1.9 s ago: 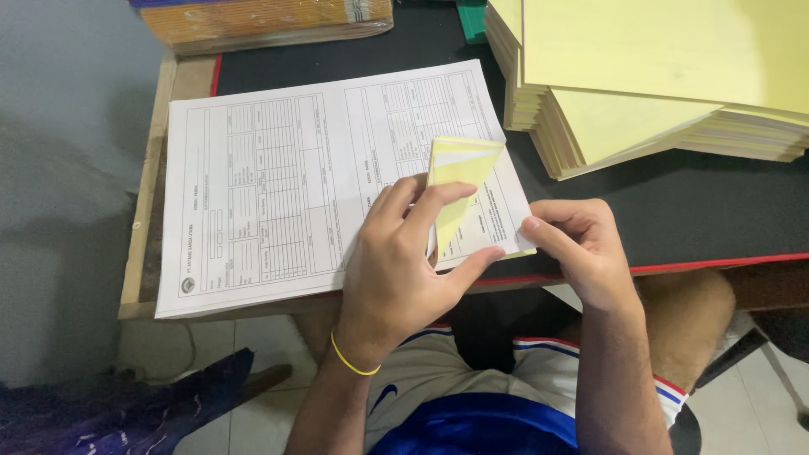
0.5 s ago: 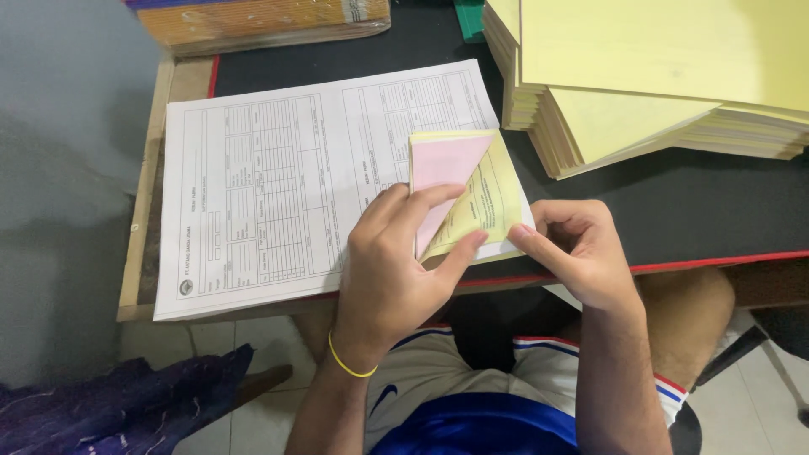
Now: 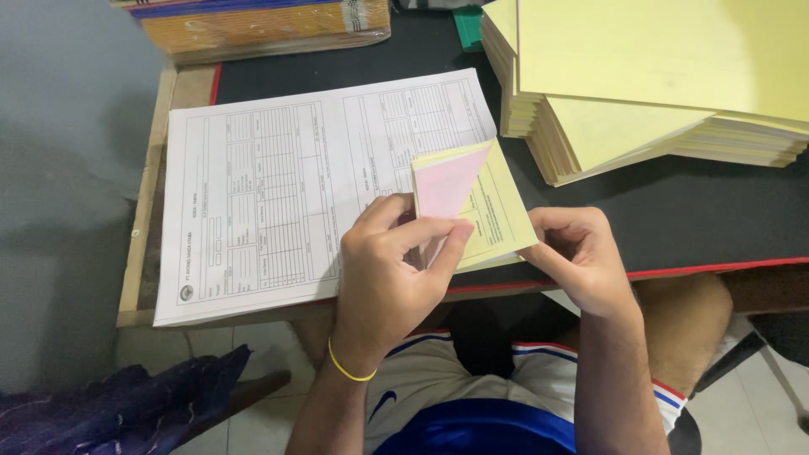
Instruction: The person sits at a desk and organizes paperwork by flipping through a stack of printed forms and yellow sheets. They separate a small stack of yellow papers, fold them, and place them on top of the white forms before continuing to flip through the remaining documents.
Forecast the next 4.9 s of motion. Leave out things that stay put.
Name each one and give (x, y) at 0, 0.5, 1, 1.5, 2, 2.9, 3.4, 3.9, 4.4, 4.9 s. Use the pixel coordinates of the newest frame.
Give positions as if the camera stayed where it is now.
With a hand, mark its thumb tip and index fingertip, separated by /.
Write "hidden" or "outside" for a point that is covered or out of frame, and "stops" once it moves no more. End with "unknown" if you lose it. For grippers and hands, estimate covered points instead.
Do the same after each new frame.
left hand: (463, 225)/(461, 232) (460, 229)/(456, 232) (421, 205)/(407, 174) (463, 229)/(457, 230) (456, 220)/(434, 225) (456, 215)/(443, 222) (432, 209)/(418, 174) (463, 220)/(447, 224) (457, 217)/(439, 230) (430, 226)/(485, 194)
right hand: (518, 241)/(511, 252) (509, 237)/(534, 265) (515, 240)/(524, 262) (508, 231)/(545, 264) (510, 231)/(543, 263) (516, 231)/(532, 260) (508, 226)/(541, 262) (516, 222)/(541, 260) (519, 228)/(523, 257) (512, 224)/(537, 257)

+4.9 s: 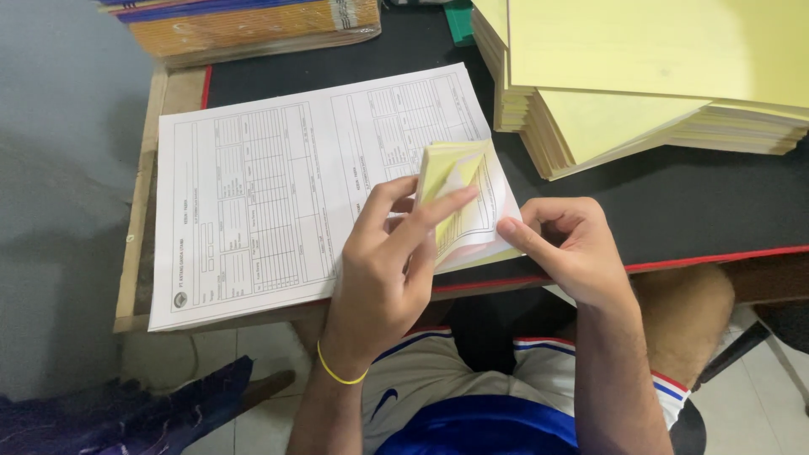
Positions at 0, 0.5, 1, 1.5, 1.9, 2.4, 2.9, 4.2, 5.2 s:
bundle of printed forms with yellow back: (326, 197) (325, 197) (326, 196) (325, 198) (329, 197) (337, 196) (509, 296) outside outside
left hand: (415, 226)/(468, 192) (463, 239)/(456, 196) (421, 209)/(419, 177) (429, 216)/(431, 175) (418, 209)/(438, 179) (425, 206)/(430, 173) (735, 454)/outside (795, 206)/(786, 182) (800, 363)/(756, 359)
right hand: (501, 221)/(528, 254) (494, 220)/(529, 253) (497, 220)/(529, 254) (497, 221)/(531, 255) (503, 218)/(522, 255) (510, 215)/(525, 243) (749, 239)/(606, 259) outside outside

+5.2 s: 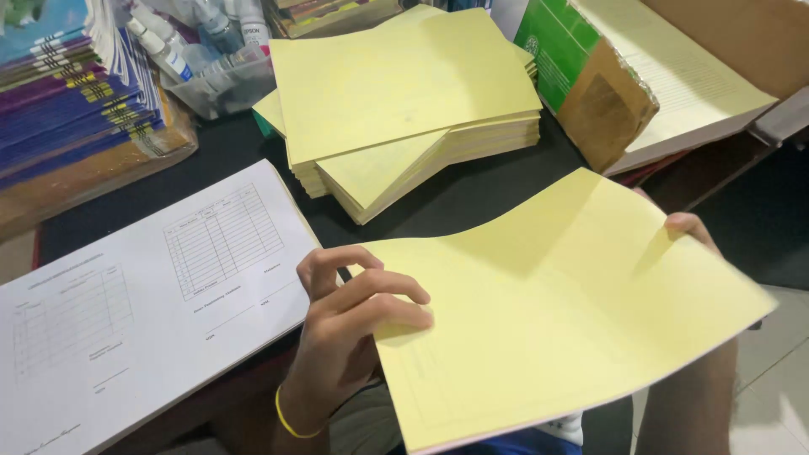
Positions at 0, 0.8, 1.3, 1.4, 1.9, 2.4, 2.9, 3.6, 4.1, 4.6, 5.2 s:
bundle of printed forms with yellow back: (550, 310) (512, 252) (507, 190) (505, 157) (499, 135) (498, 135) (564, 151) (565, 30) (556, 41) (552, 40) (548, 48)
left hand: (422, 324)/(421, 329) (408, 304)/(409, 306) (346, 256)/(274, 208) (348, 241)/(232, 204) (383, 221)/(329, 213) (391, 217)/(303, 204) (463, 147)/(512, 120) (444, 89)/(419, 81) (470, 95)/(415, 56) (453, 86)/(411, 74) (439, 107)/(419, 115)
right hand: (661, 222)/(653, 209) (625, 259)/(626, 237) (650, 174)/(663, 178) (655, 155)/(664, 138) (593, 157)/(616, 125) (590, 146)/(602, 124) (645, 127)/(669, 91) (631, 96)/(661, 71) (592, 99)/(624, 71) (585, 96)/(626, 66) (573, 126)/(595, 97)

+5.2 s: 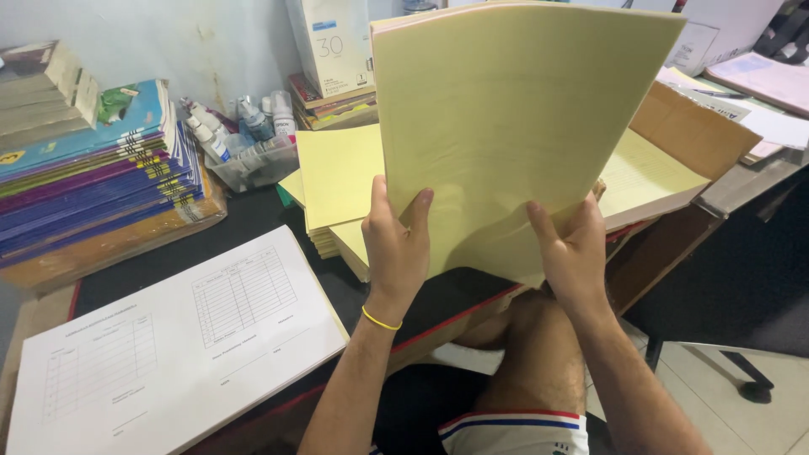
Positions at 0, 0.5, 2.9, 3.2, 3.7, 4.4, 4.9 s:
bundle of printed forms with yellow back: (506, 145) (498, 145) (393, 151) (385, 161) (393, 164) (390, 159) (389, 167)
left hand: (427, 185)/(413, 191) (427, 187)/(411, 190) (321, 190)/(287, 173) (329, 198)/(297, 186) (336, 200)/(304, 182) (318, 197)/(318, 203) (312, 202)/(323, 199)
right hand: (532, 199)/(546, 178) (525, 212)/(544, 187) (443, 92)/(472, 88) (436, 119)/(453, 115) (441, 122)/(453, 117) (443, 122)/(457, 122) (444, 125)/(458, 114)

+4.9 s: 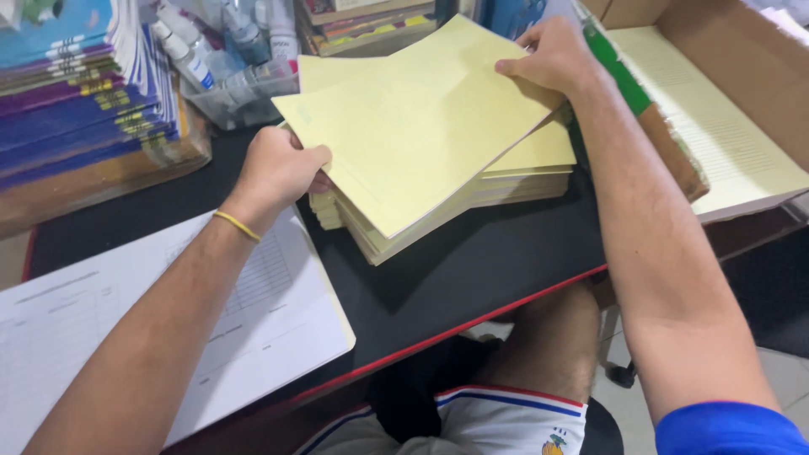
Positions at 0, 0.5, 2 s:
left hand: (318, 162)/(331, 158) (322, 161)/(332, 160) (245, 140)/(261, 106)
right hand: (495, 68)/(514, 54) (550, 69)/(523, 36) (441, 213)/(424, 196)

